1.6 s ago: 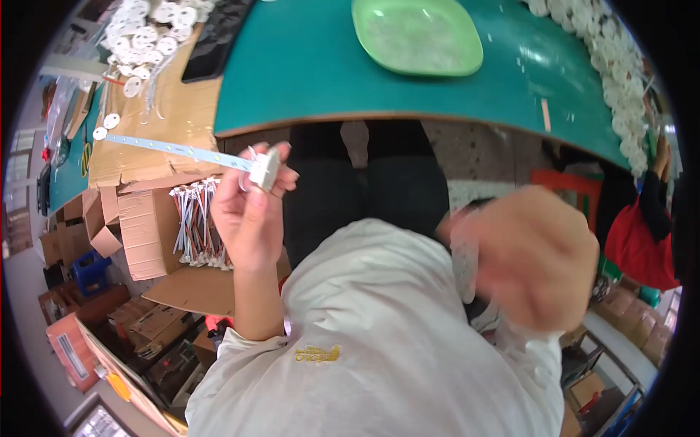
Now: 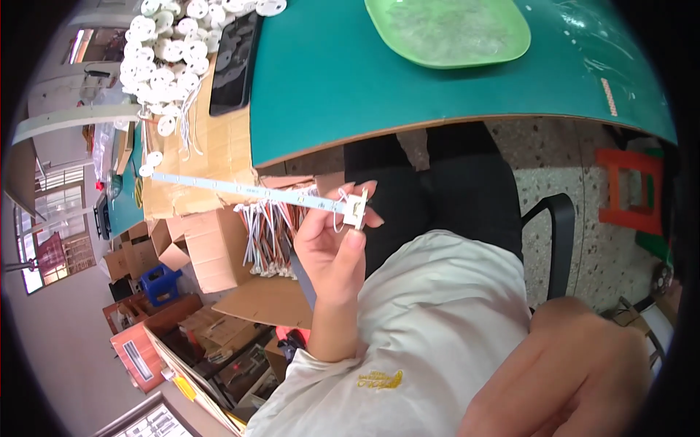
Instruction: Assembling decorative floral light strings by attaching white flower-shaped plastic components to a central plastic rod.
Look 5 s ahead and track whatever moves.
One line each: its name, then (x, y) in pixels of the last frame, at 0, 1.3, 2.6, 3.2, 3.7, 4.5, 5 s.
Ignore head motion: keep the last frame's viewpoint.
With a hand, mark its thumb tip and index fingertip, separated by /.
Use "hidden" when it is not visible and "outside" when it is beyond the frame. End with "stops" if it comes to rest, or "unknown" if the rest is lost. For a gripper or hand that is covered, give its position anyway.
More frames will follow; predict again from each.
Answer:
LED strip with round white base: (268, 194) (241, 190) (255, 202) (248, 230) (289, 266) (293, 261) (126, 179)
small clear plastic tab: hidden hidden (452, 8) (430, 135) (384, 285) (403, 279) hidden
left hand: (358, 240)/(340, 190) (348, 222)/(329, 183) (393, 260)/(373, 198) (274, 330)/(283, 197) (359, 318)/(334, 213) (391, 299)/(378, 221) (152, 184)/(158, 172)

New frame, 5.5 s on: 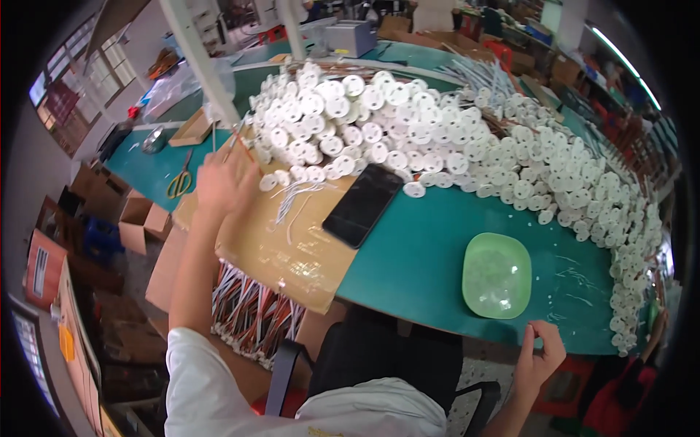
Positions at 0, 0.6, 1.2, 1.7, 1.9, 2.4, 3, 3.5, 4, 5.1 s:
LED strip with round white base: (214, 140) (217, 159) (217, 159) (217, 159) (217, 159) (217, 159) (217, 159) (217, 159) (217, 159) hidden
LED strip with round white base: hidden hidden (520, 156) (453, 351) (443, 341) (401, 332) (391, 335) (369, 316) (386, 224) (357, 269)
left hand: (249, 170)/(237, 163) (266, 198)/(256, 171) (384, 342)/(392, 332) (416, 405)/(435, 384) (401, 411)/(429, 386) (380, 415)/(404, 400) (368, 415)/(394, 403) (380, 381)/(402, 341) (400, 271)/(415, 251) (410, 317)/(417, 277)
right hand: (534, 328)/(536, 325) (481, 120)/(477, 106) (537, 197)/(533, 176) (435, 410)/(442, 409) (425, 415)/(433, 415) (400, 425)/(405, 420) (398, 426)/(397, 418) (475, 368)/(492, 360) (499, 345)/(504, 338) (469, 336)/(471, 335)

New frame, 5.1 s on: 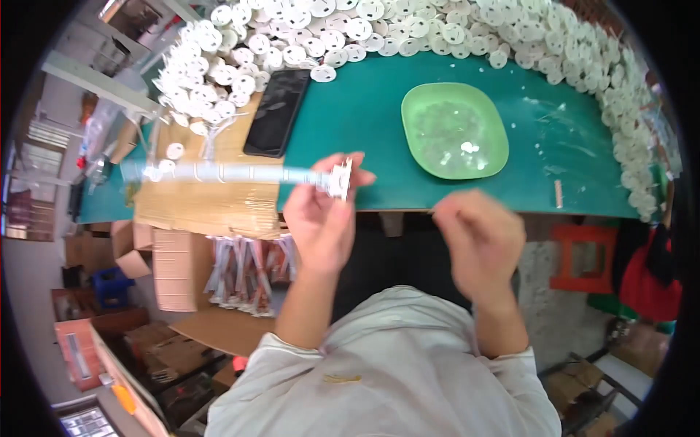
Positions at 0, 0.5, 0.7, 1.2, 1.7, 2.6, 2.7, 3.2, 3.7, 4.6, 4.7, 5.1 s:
LED strip with round white base: (252, 174) (313, 290) (335, 315) (335, 337) (330, 325) (121, 161) (123, 165) hidden hidden hidden hidden hidden
LED strip with round white base: hidden hidden hidden hidden hidden hidden hidden hidden hidden outside outside (486, 110)
small clear plastic tab: hidden (392, 311) (420, 322) (408, 333) (395, 344) hidden hidden hidden hidden hidden hidden hidden
left hand: (342, 206)/(334, 155) (334, 328)/(339, 242) (382, 345)/(367, 262) (405, 356)/(395, 301) (380, 371)/(384, 312) (155, 190)/(159, 192) (134, 177)/(133, 182) (133, 124)/(134, 126) (400, 55)/(383, 66) (376, 62)/(362, 74) (381, 58)/(366, 71) (471, 211)/(480, 175)
right hand: (439, 209)/(441, 206) (403, 305)/(410, 307) (435, 315)/(442, 318) (428, 325)/(438, 329) (406, 335)/(418, 340) (481, 245)/(488, 215) (501, 231)/(503, 214) (598, 226)/(589, 205) (582, 109)/(583, 97) outside outside (461, 226)/(474, 195)

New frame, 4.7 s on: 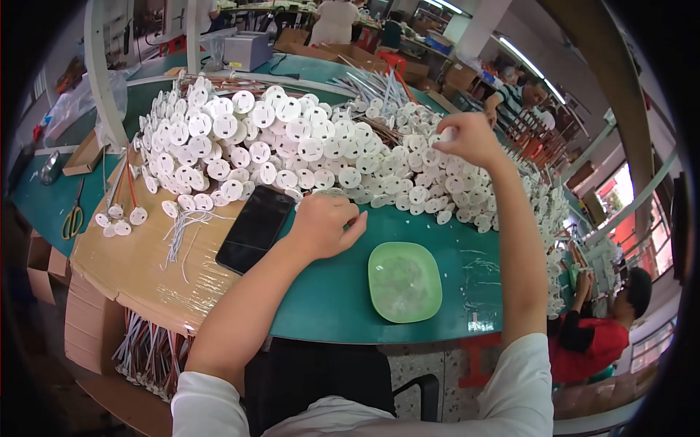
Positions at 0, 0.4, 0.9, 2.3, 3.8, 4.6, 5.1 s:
LED strip with round white base: (443, 135) (438, 279) (338, 369) (290, 286) (293, 231) (315, 364) (346, 404)
small clear plastic tab: hidden hidden hidden hidden (416, 280) (384, 371) (356, 430)
left hand: (360, 214)/(345, 221) (418, 348)/(424, 321) outside/(390, 419) (354, 344)/(357, 301) (368, 308)/(365, 279) (341, 399)/(365, 347) (346, 435)/(379, 387)
right hand: (439, 148)/(443, 132) (408, 356)/(423, 339) (386, 435)/(387, 431) (412, 306)/(411, 294) (420, 271)/(417, 270) (364, 403)/(370, 400) outside/(372, 432)

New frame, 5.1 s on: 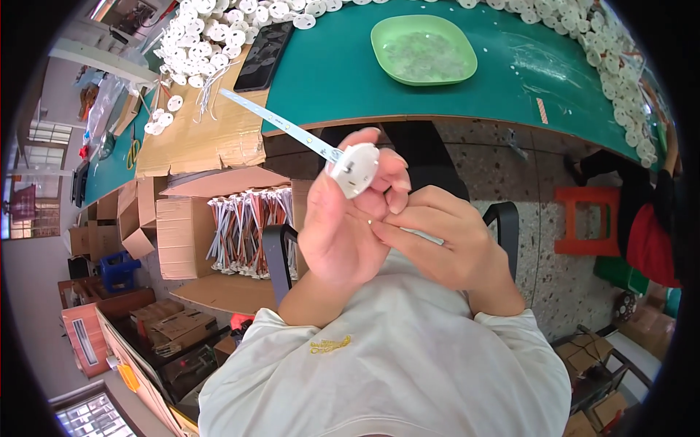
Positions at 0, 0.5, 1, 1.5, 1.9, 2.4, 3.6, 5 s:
LED strip with round white base: (301, 135) (311, 138) (315, 160) (325, 190) (300, 176) hidden hidden hidden
small clear plastic tab: (370, 222) (389, 218) (411, 214) hidden hidden hidden hidden hidden
left hand: (303, 186)/(365, 127) (335, 196)/(382, 132) (353, 225)/(383, 143) (394, 254)/(395, 168) (396, 217)/(401, 161) (160, 121)/(173, 117) (269, 66)/(275, 65) (293, 78)/(298, 83)
right hand: (401, 245)/(386, 223) (390, 243)/(393, 228) (416, 218)/(424, 210) (417, 220)/(418, 214) (409, 197)/(409, 193) (398, 147)/(393, 139) (488, 95)/(487, 102) outside

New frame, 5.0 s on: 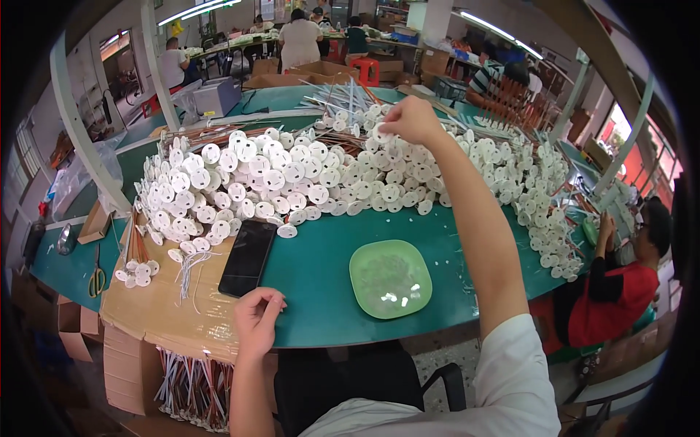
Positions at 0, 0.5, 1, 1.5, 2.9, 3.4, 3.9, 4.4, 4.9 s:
LED strip with round white base: (383, 130) (370, 302) (381, 347) (377, 331) (267, 362) (269, 364) (267, 369) (311, 412) (316, 411)
small clear plastic tab: hidden hidden hidden hidden hidden hidden (404, 275) (367, 411) hidden
left hand: (278, 296)/(281, 300) (375, 370)/(375, 325) (413, 412)/(419, 377) (397, 397)/(414, 386) (353, 403)/(345, 373) (356, 402)/(349, 375) (352, 405)/(343, 375) (357, 426)/(346, 391) (367, 420)/(355, 392)
right hand: (386, 133)/(391, 126) (408, 341)/(413, 331) (396, 408)/(410, 398) (399, 407)/(406, 404) (409, 289)/(403, 280) (403, 289)/(400, 282) (411, 278)/(410, 275) (377, 404)/(376, 405) (382, 405)/(381, 404)

